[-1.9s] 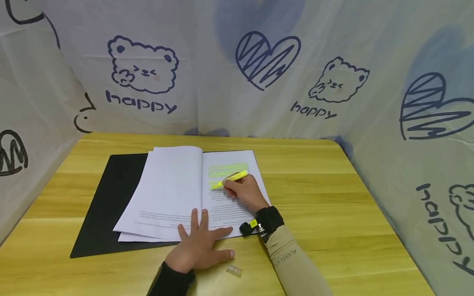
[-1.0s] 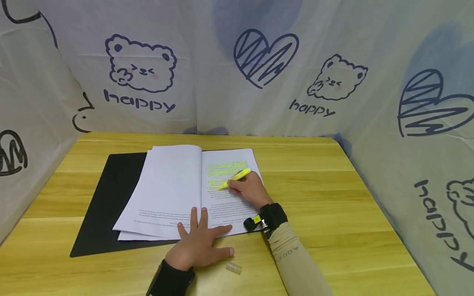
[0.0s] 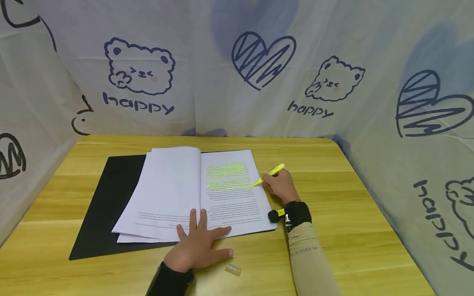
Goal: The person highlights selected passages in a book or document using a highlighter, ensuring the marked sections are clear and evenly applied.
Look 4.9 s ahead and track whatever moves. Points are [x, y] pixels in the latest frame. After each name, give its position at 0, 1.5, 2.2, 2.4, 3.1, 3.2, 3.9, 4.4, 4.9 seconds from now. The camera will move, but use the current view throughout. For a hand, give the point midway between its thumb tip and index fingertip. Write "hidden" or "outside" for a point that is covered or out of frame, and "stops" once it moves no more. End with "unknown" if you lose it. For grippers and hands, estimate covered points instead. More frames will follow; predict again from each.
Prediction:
yellow highlighter: [268, 175] [269, 189] [265, 186] [264, 185] [266, 184] [266, 183] [266, 182] [266, 188] [258, 194]
right hand: [261, 178] [256, 201] [253, 204] [252, 202] [249, 192] [249, 192] [252, 188] [252, 190] [247, 198]

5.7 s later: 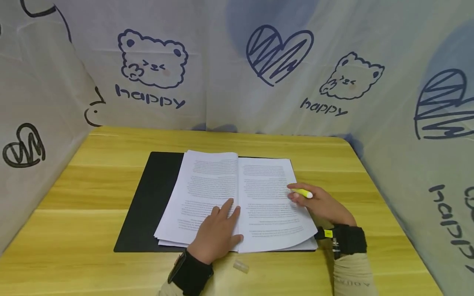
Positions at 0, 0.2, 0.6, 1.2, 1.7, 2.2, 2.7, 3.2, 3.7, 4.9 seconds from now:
yellow highlighter: [301, 192] [313, 186] [271, 154] [230, 147] [230, 149] [226, 149] [228, 150] [228, 150] [228, 149] [208, 151]
right hand: [287, 190] [297, 182] [262, 153] [222, 151] [223, 157] [221, 158] [223, 158] [224, 158] [225, 158] [201, 156]

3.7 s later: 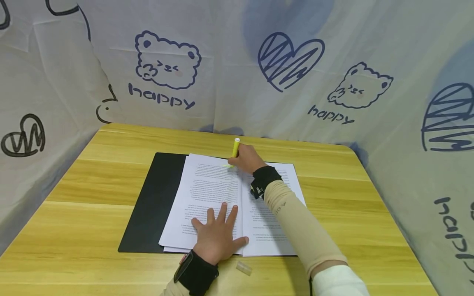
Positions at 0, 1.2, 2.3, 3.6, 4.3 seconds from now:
yellow highlighter: [235, 151] [215, 151] [213, 154] [215, 152] [216, 152]
right hand: [231, 159] [208, 156] [206, 160] [210, 160] [211, 159]

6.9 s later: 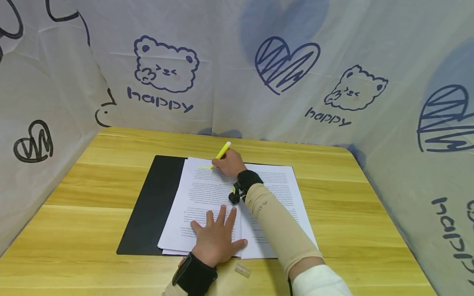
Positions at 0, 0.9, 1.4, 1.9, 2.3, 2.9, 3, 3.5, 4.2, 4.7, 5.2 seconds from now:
yellow highlighter: [221, 154] [223, 154] [225, 154] [227, 154] [228, 153] [230, 153] stops
right hand: [215, 161] [218, 161] [220, 161] [221, 161] [223, 161] [225, 161] [226, 162] [228, 162] stops

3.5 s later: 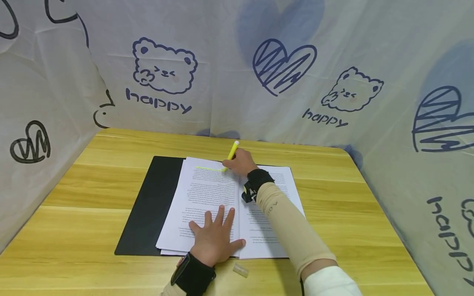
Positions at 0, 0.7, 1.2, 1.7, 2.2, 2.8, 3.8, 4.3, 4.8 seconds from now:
yellow highlighter: [232, 154] [231, 153] [231, 153] [232, 153] [237, 148] [220, 154] [207, 157] stops
right hand: [227, 162] [227, 162] [227, 162] [228, 161] [232, 157] [215, 159] [203, 165] stops

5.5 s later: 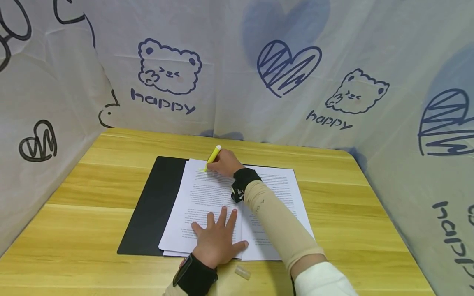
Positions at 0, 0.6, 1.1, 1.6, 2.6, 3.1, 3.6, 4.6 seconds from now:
yellow highlighter: [213, 157] [216, 157] [219, 157] [220, 157] [222, 156] [223, 156] [225, 156] [228, 156]
right hand: [210, 165] [213, 164] [215, 165] [217, 165] [218, 165] [220, 165] [222, 165] [225, 165]

